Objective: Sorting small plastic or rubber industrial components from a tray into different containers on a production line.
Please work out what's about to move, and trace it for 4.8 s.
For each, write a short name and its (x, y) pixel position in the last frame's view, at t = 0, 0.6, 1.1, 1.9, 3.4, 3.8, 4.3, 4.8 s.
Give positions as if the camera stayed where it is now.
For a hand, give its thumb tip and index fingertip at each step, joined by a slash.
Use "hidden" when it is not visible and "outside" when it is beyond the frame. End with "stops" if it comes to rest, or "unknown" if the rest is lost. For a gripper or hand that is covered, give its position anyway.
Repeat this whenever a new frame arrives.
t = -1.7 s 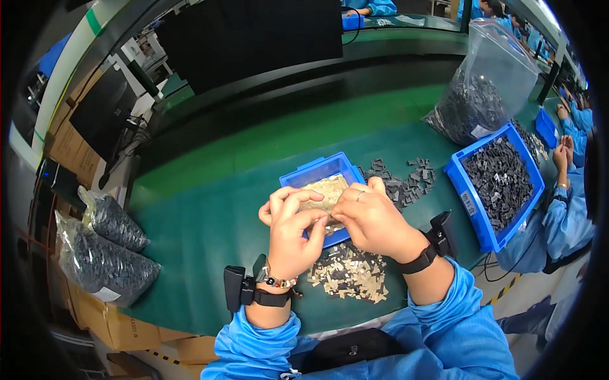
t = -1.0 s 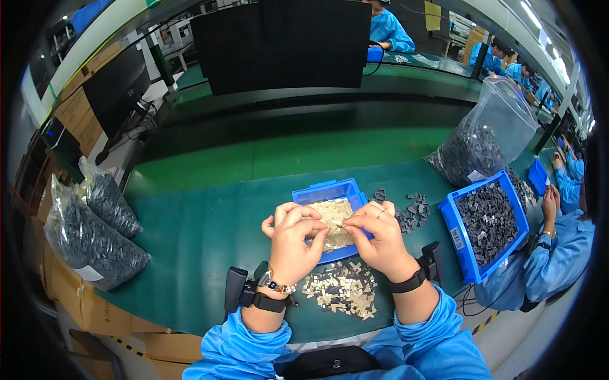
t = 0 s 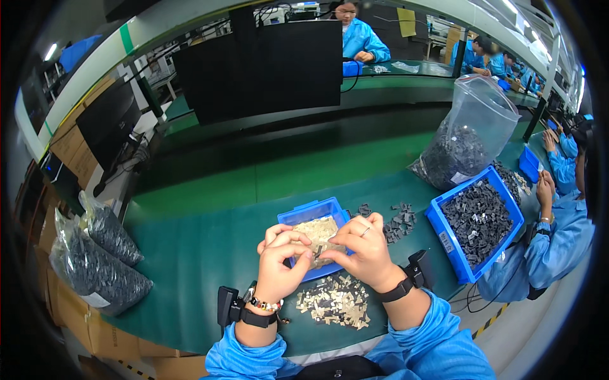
left hand: (311, 253)/(309, 256) (313, 256)/(316, 250) (304, 248)/(304, 245) (311, 256)/(315, 247) (321, 253)/(319, 235) (318, 253)/(321, 250) (297, 242)/(305, 231) (305, 248)/(315, 238)
right hand: (323, 256)/(334, 245) (324, 250)/(325, 247) (391, 208)/(391, 191) (323, 245)/(323, 241) (332, 246)/(336, 205) (334, 246)/(335, 214) (330, 248)/(310, 222) (323, 251)/(331, 201)

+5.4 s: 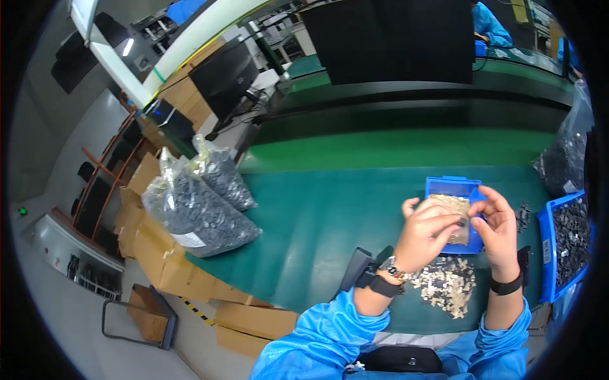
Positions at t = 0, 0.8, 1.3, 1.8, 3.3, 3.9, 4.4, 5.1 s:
small black plastic part: (462, 223) (450, 221) (450, 221) (450, 222) (452, 228) (452, 254) (443, 246) (434, 234)
left hand: (452, 228)/(454, 219) (442, 229)/(445, 221) (444, 231)/(445, 223) (445, 231)/(446, 223) (444, 234)/(445, 227) (449, 257)/(445, 255) (448, 251)/(430, 251) (444, 249)/(426, 243)
right hand: (468, 225)/(474, 188) (459, 228)/(459, 224) (458, 229)/(458, 225) (458, 229)/(458, 225) (455, 232)/(454, 224) (457, 258)/(453, 261) (446, 253)/(437, 243) (443, 238)/(437, 230)

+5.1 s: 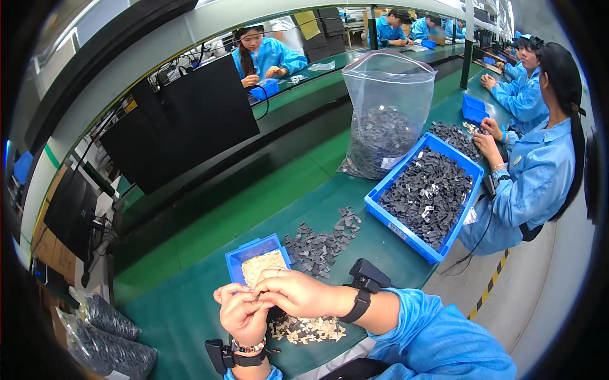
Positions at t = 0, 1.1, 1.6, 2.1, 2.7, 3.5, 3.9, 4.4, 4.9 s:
small blue tray of beige paper scraps: (261, 269) (261, 269) (261, 272) (247, 267) (249, 266) (250, 266) (252, 265) (260, 265) (257, 263)
small black adhesive pad: hidden hidden hidden hidden hidden hidden (306, 296) (297, 294) (284, 283)
left hand: (279, 301)/(261, 305) (229, 279)/(230, 277) (241, 286)/(226, 261) (231, 282)/(214, 260) (233, 283)/(216, 259) (234, 282)/(216, 258) (234, 282)/(216, 258) (247, 280)/(227, 259) (250, 290)/(230, 266)
right hand: (263, 298)/(257, 294) (390, 179)/(376, 210) (343, 185)/(325, 219) (306, 301)/(302, 294) (312, 299)/(307, 294) (316, 300)/(310, 294) (315, 293)/(311, 292) (303, 291)/(296, 292) (287, 279)/(282, 279)

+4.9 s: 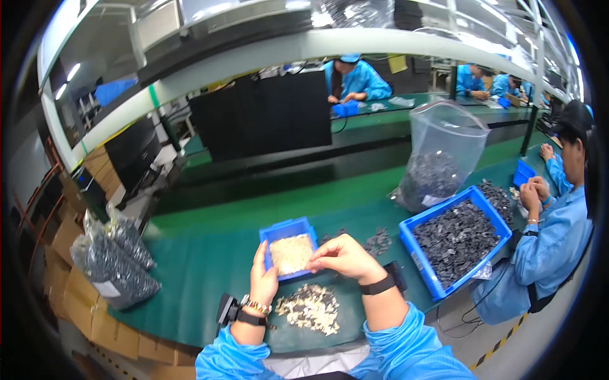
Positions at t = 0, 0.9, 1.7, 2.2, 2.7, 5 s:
small black adhesive pad: (308, 267) (357, 210) (363, 210) (353, 219) (346, 217) (339, 216)
left hand: (274, 268)/(267, 242) outside unknown
right hand: (313, 264)/(308, 263) (358, 209)/(353, 211) (362, 210)/(359, 212) (354, 218)/(352, 220) (346, 217)/(343, 221) (338, 216)/(334, 222)

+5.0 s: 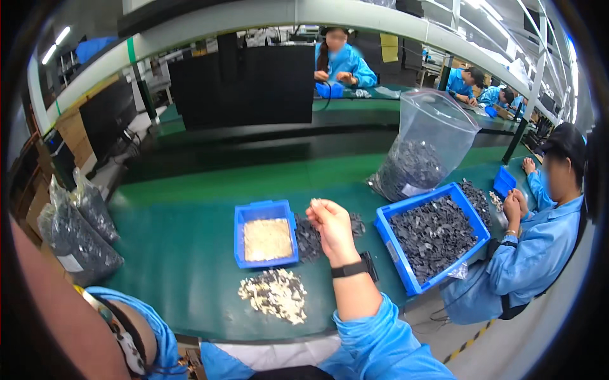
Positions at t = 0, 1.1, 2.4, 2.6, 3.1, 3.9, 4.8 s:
small black adhesive pad: (313, 201) (312, 209) (309, 210) (300, 212) (290, 203) (265, 234) (268, 242)
right hand: (312, 202)/(307, 207) (312, 212)/(309, 215) (310, 209)/(306, 212) (301, 211)/(298, 213) (294, 203)/(292, 200) (274, 241)/(269, 235) (274, 247)/(270, 243)

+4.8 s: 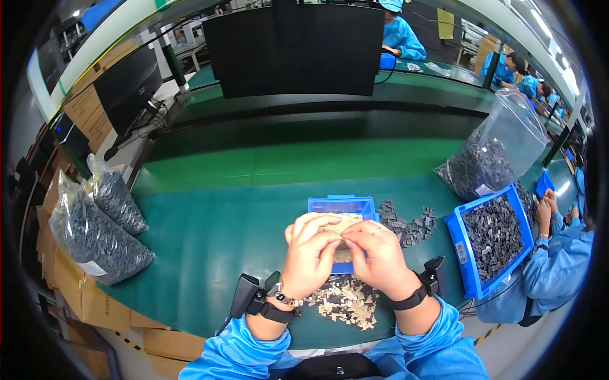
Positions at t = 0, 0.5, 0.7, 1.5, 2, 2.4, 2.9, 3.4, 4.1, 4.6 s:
small black adhesive pad: (342, 237) (341, 237) (335, 232) (340, 237) (339, 238) (348, 229) (347, 233) (334, 241) (397, 191) (389, 189)
left hand: (337, 243)/(339, 241) (334, 241)/(336, 240) (329, 235)/(330, 235) (334, 241)/(334, 237) (334, 242)/(337, 240) (322, 235)/(322, 230) (327, 235)/(328, 237) (330, 242)/(330, 242) (314, 237)/(324, 225) (308, 243)/(324, 227)
right hand: (349, 242)/(346, 238) (350, 240)/(347, 238) (356, 235)/(354, 230) (349, 242)/(348, 238) (348, 245)/(344, 242) (359, 234)/(356, 231) (357, 238)/(351, 235) (353, 242)/(348, 238) (399, 204)/(400, 196) (392, 205)/(392, 193)

